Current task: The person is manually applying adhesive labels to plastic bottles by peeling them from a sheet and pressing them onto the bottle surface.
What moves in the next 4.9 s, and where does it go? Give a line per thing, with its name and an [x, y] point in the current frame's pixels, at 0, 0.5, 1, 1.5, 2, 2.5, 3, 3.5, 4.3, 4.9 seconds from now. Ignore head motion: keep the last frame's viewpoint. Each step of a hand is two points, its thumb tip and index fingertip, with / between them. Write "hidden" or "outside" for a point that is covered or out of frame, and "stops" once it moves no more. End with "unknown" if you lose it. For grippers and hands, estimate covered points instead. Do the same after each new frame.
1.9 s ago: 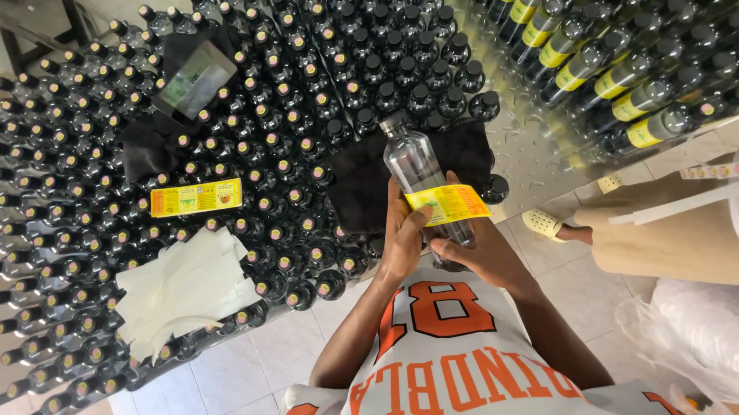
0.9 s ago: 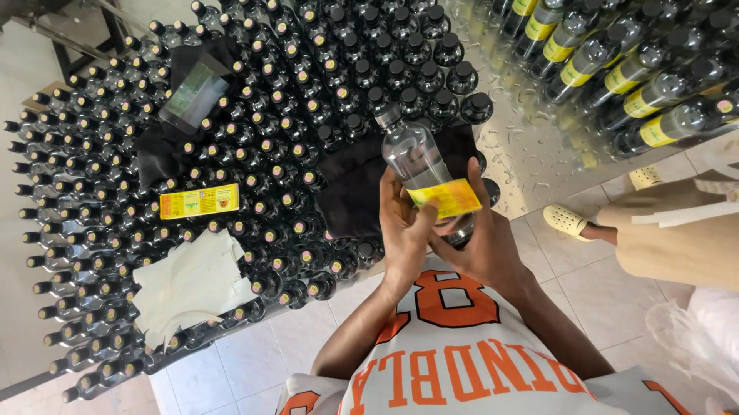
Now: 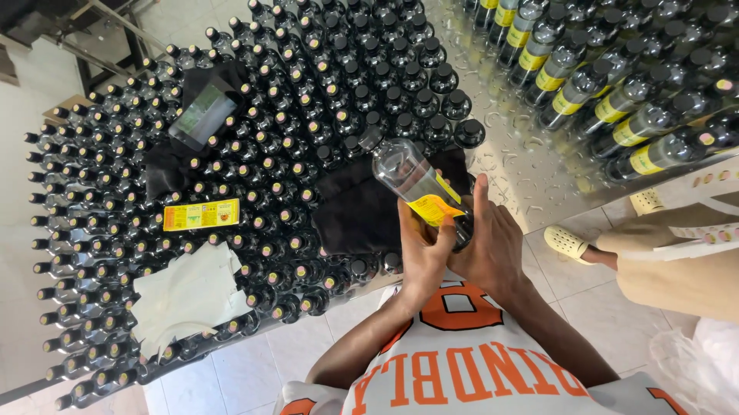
clear plastic bottle with black cap: [418, 188] [417, 186] [407, 187] [418, 176] [515, 168] [618, 179] [588, 119] [591, 111] hidden hidden
clear plastic bottle with black cap: [468, 134] [468, 134] [468, 134] [468, 134] [468, 134] [468, 134] [468, 134] [468, 134] [480, 138] [392, 180]
yellow adhesive label: [435, 207] [436, 198] [430, 197] [439, 187] [505, 193] [579, 190] [572, 124] [578, 119] hidden hidden
left hand: [455, 214]/[412, 175] [458, 201]/[425, 169] [417, 182]/[390, 155] [472, 192]/[452, 168] [515, 222]/[489, 175] [567, 212]/[574, 170] [511, 207]/[496, 175] [484, 201]/[477, 177] [414, 226]/[408, 203] [362, 225]/[358, 208]
right hand: [447, 225]/[486, 176] [447, 220]/[485, 175] [433, 217]/[470, 177] [456, 207]/[484, 168] [556, 190]/[579, 147] [608, 184]/[645, 148] [577, 129]/[615, 93] [584, 113]/[631, 84] [473, 163]/[491, 141] [387, 208]/[415, 188]

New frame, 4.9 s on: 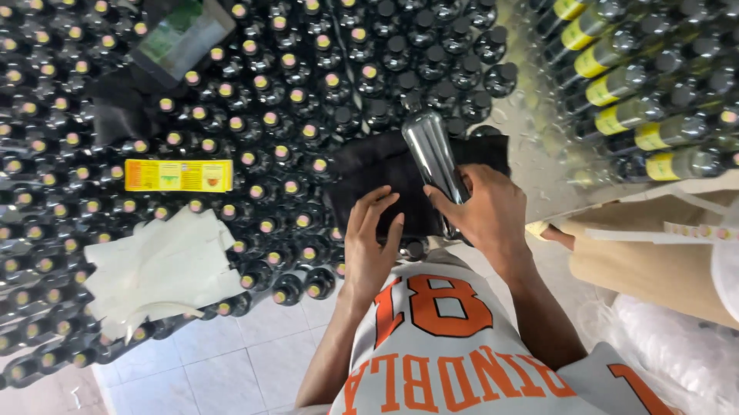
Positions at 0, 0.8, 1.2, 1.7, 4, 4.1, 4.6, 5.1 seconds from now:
clear plastic bottle with black cap: [435, 164] [420, 177] [419, 182] [419, 179] stops
black cloth: [404, 182] [409, 186] [428, 182] [401, 190] stops
left hand: [400, 215]/[397, 195] [351, 184]/[347, 194] [424, 165]/[418, 167] [404, 169]/[407, 167] [424, 297]/[462, 223] [376, 255]/[387, 205] [235, 188]/[218, 169] [223, 192]/[223, 185]
right hand: [423, 195]/[457, 175] [465, 164]/[497, 137] [471, 172]/[489, 149] [444, 181]/[446, 169] [468, 265]/[418, 194] [462, 213]/[434, 168] [485, 204]/[474, 193] [484, 196]/[470, 196]

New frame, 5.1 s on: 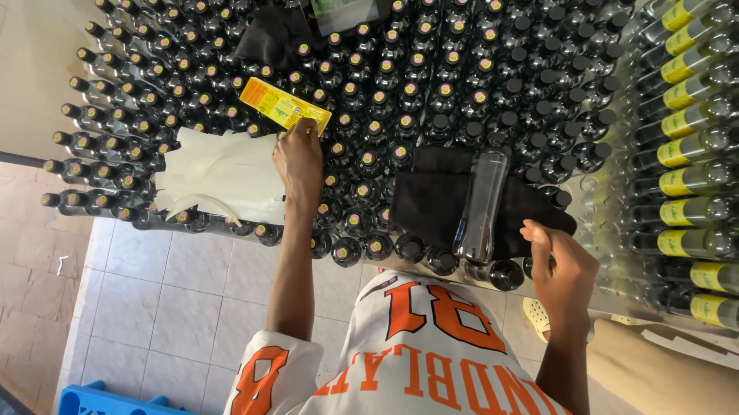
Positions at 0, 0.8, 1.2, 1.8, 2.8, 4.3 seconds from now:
yellow adhesive label: [285, 107] [567, 209] [547, 223] [496, 210] [507, 237] [523, 202]
white label backing paper: hidden [561, 209] [541, 223] [492, 210] [489, 240] [206, 164]
left hand: [312, 131]/[315, 125] [506, 209]/[506, 187] [520, 217]/[521, 202] [457, 180]/[445, 157] [505, 251]/[518, 205] [168, 162]/[148, 151]
right hand: [539, 228]/[525, 225] [512, 210]/[539, 184] [526, 218]/[538, 205] [543, 259]/[543, 251] [499, 245]/[496, 229] [561, 229]/[569, 224]

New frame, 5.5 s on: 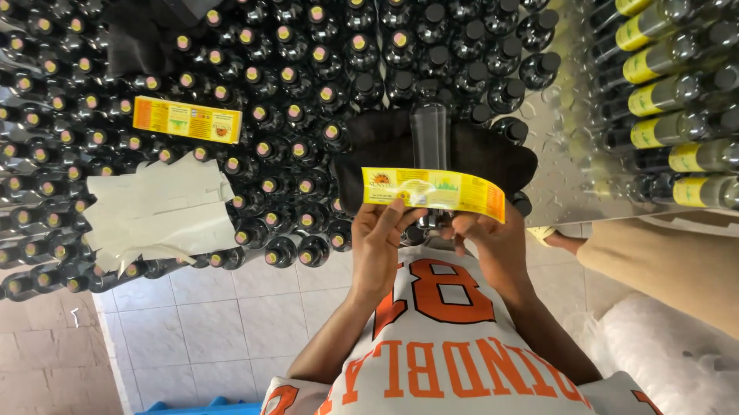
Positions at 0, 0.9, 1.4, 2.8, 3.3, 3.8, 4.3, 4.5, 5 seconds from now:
clear plastic bottle with black cap: [431, 152] [431, 152] [431, 152] [431, 152] [431, 152] [431, 152] [433, 154] [437, 155] [500, 148]
yellow adhesive label: [433, 190] [446, 155] [446, 154] [440, 151] [440, 151] [440, 151] [442, 151] [450, 155] [497, 184]
left hand: [397, 201]/[397, 181] [416, 155]/[408, 141] [414, 158]/[405, 144] [411, 149]/[405, 140] [412, 149]/[405, 141] [412, 147]/[406, 141] [415, 148]/[410, 145] [418, 150]/[411, 142] [462, 188]/[448, 175]
right hand: [457, 217]/[456, 199] [458, 157]/[461, 163] [459, 155]/[466, 153] [455, 152]/[461, 150] [454, 153]/[461, 150] [454, 152]/[460, 151] [454, 151]/[459, 148] [466, 155]/[473, 149] [450, 228]/[466, 168]

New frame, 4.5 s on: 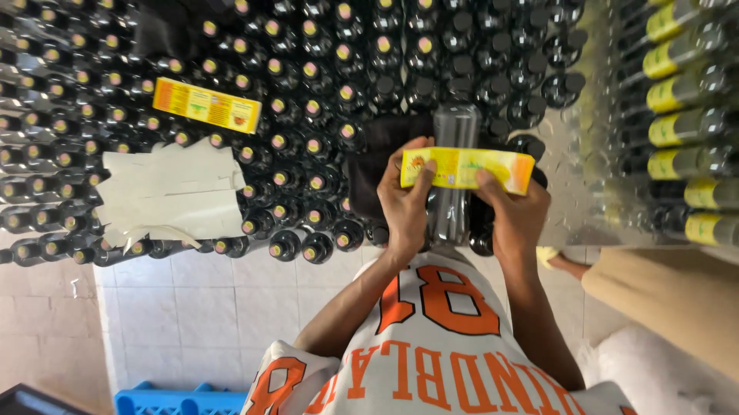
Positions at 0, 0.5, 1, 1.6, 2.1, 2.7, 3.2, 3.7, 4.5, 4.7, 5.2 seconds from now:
clear plastic bottle with black cap: [453, 168] [518, 168] [517, 172] [477, 208] [440, 175] [428, 178] [449, 177] [452, 181] [455, 190] [454, 191] [465, 182]
yellow adhesive label: [466, 169] [512, 205] [498, 215] [477, 248] [462, 211] [442, 200] [465, 206] [463, 208] [466, 210] [466, 209] [479, 202]
left hand: [435, 162]/[429, 153] [479, 207]/[465, 191] [476, 226]/[465, 216] [419, 214]/[466, 202] [407, 178]/[433, 146] [440, 216]/[403, 158] [470, 223]/[428, 160] [469, 220]/[421, 157] [478, 223]/[439, 160] [465, 209]/[436, 159] [486, 209]/[452, 156]
right hand: [482, 171]/[489, 166] [458, 242]/[481, 183] [447, 225]/[469, 187] [447, 234]/[456, 203] [421, 244]/[446, 190] [427, 236]/[437, 211] [445, 236]/[469, 204] [446, 245]/[491, 194] [462, 237]/[502, 205] [466, 236]/[505, 211] [475, 227]/[515, 210]

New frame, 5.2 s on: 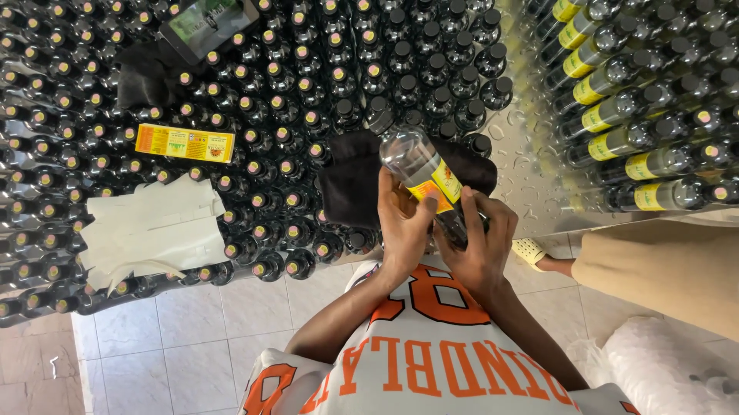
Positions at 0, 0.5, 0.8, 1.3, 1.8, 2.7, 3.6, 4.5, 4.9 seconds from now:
clear plastic bottle with black cap: [421, 176] [429, 171] [450, 164] [523, 185] [625, 217] [634, 163] hidden hidden hidden
clear plastic bottle with black cap: [495, 92] [495, 92] [495, 92] [495, 92] [495, 92] [495, 92] [527, 102] [398, 167] [398, 165]
yellow adhesive label: [435, 190] [444, 182] [464, 178] [513, 208] [595, 215] [620, 164] hidden hidden hidden
left hand: [442, 196]/[407, 156] [458, 189]/[422, 150] [488, 196]/[456, 154] [530, 226]/[508, 164] [585, 259]/[614, 188] [504, 194]/[511, 172] [435, 204]/[439, 186] [382, 194]/[385, 166] [386, 191]/[388, 164]
right hand: [436, 213]/[465, 190] [454, 205]/[475, 183] [479, 200]/[503, 180] [589, 223]/[595, 185] [643, 215]/[656, 211] [648, 160]/[684, 152] [507, 133]/[544, 100] [403, 176]/[417, 153] [405, 173]/[422, 143]

